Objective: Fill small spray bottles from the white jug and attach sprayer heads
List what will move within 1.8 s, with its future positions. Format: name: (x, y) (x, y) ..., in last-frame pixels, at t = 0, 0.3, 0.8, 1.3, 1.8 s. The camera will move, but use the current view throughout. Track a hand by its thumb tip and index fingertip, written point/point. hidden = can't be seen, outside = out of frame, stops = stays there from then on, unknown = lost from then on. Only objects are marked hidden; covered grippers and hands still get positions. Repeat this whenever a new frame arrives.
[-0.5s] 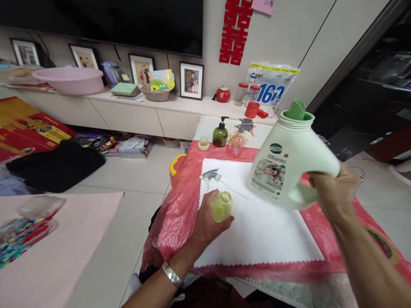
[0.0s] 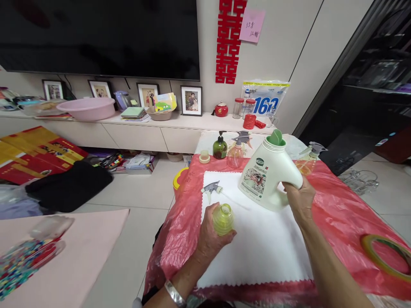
grey and pale green sprayer head: (212, 188) (212, 188) (211, 188) (299, 168) (273, 176)
right hand: (285, 180)/(288, 176) (261, 192)/(262, 185) (212, 187)/(216, 185) (282, 171)/(278, 170) (258, 180)/(255, 177)

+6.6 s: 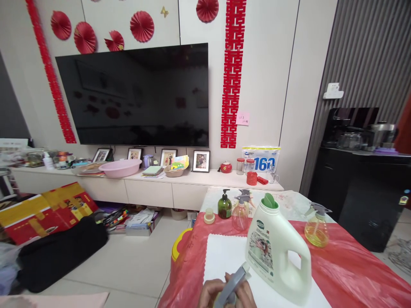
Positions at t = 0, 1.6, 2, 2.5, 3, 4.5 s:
yellow spray bottle: hidden outside outside outside outside (337, 250)
grey and pale green sprayer head: hidden (229, 289) (231, 286) (273, 269) outside (343, 226)

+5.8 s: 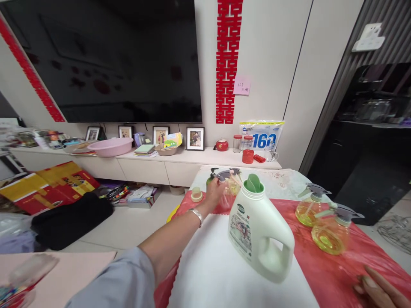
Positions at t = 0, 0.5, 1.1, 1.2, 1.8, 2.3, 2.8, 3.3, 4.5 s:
white detergent jug: (259, 231) (259, 231) (259, 231) (259, 231) (259, 231) (259, 231) (259, 231) (259, 231) (253, 222)
pink spray bottle: (225, 196) (199, 274) (213, 279) (214, 279) (213, 282) (215, 282) (216, 282) (217, 281) (210, 274)
grey and pink sprayer head: (225, 176) (201, 236) (221, 256) (219, 259) (210, 257) (206, 255) (204, 254) (270, 254) (237, 290)
left hand: (230, 179)/(228, 180) (201, 247)/(205, 235) (225, 288)/(210, 257) (224, 285)/(211, 259) (223, 282)/(211, 259) (223, 281)/(212, 258) (225, 285)/(218, 268) (225, 298)/(209, 256) (220, 293)/(200, 251)

